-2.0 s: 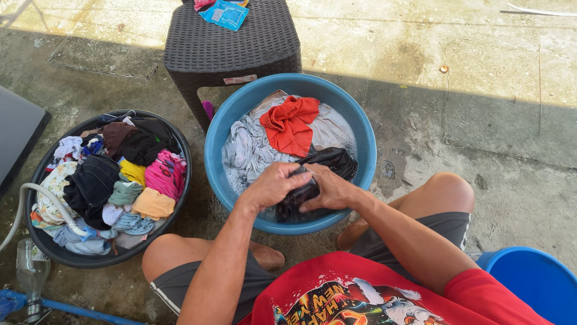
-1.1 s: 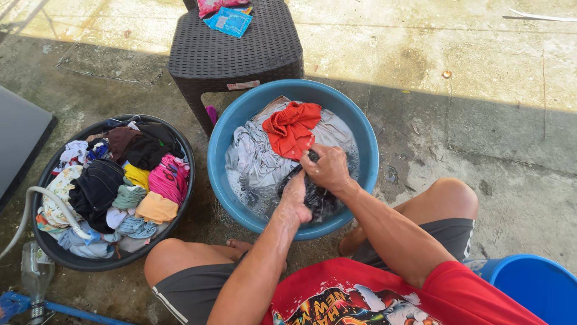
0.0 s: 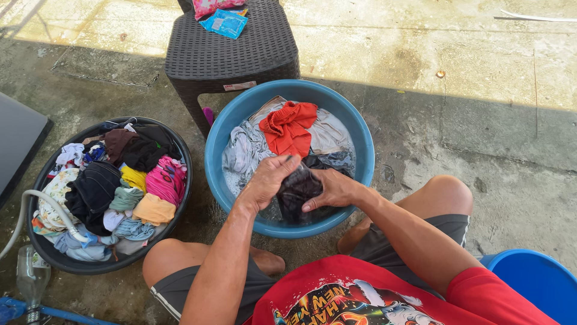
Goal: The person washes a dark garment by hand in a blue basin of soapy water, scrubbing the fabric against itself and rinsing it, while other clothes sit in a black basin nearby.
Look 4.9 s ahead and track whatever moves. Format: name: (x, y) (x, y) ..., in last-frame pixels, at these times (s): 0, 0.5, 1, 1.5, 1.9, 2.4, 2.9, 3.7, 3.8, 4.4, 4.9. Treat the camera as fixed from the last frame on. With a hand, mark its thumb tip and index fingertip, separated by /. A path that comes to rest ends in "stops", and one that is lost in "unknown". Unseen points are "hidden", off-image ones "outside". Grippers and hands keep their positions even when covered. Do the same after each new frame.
black garment: (300, 188) (311, 165) (319, 173) (300, 159) (295, 180) (300, 175) (296, 138) (297, 180) (310, 180) (298, 180) (318, 175)
left hand: (301, 162)/(305, 173) (284, 161)/(299, 162) (292, 165)/(305, 166) (251, 143)/(266, 149) (282, 214)/(283, 208) (279, 168)/(282, 154) (211, 133)/(226, 125) (303, 210)/(294, 210) (311, 184)/(318, 187) (288, 157)/(302, 162) (298, 166)/(304, 166)
right hand: (305, 211)/(299, 182) (335, 117)/(318, 123) (278, 187)/(296, 193) (338, 119)/(345, 128) (320, 200)/(312, 183) (308, 172)/(309, 173) (367, 71)/(364, 76) (316, 213)/(303, 184) (308, 221)/(298, 183) (296, 153)/(291, 159) (276, 211)/(287, 210)

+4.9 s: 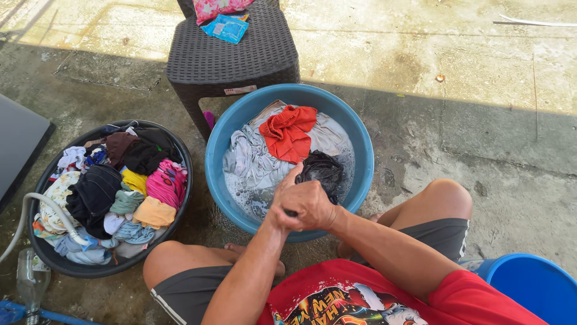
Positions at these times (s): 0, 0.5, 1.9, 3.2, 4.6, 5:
black garment: (319, 175) (305, 176) (300, 182) (302, 186) (327, 178) (329, 166)
left hand: (300, 166)/(306, 167) (307, 176)/(316, 177) (302, 184)/(302, 185) (301, 167)/(309, 173) (327, 176)/(330, 162) (298, 185)/(299, 193)
right hand: (277, 210)/(289, 209) (308, 140)/(308, 125) (310, 213)/(303, 174) (287, 197)/(297, 188) (326, 136)/(325, 149) (375, 99)/(368, 105)

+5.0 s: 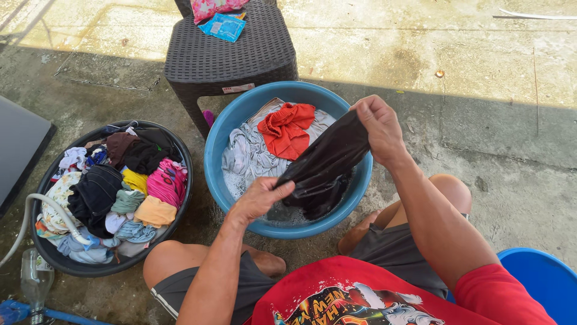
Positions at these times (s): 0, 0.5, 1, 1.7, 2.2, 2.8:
black garment: (325, 165) (321, 172) (319, 195) (306, 190) (283, 177) (315, 176)
left hand: (294, 185)/(296, 193) (293, 197)/(295, 191) (305, 169)/(319, 174) (288, 213)/(287, 209) (265, 151)/(270, 145) (289, 159)/(302, 163)
right hand: (369, 98)/(362, 104) (354, 119)/(345, 129) (303, 156)/(311, 163) (308, 200)/(307, 185) (302, 204)/(303, 190) (271, 179)/(280, 180)

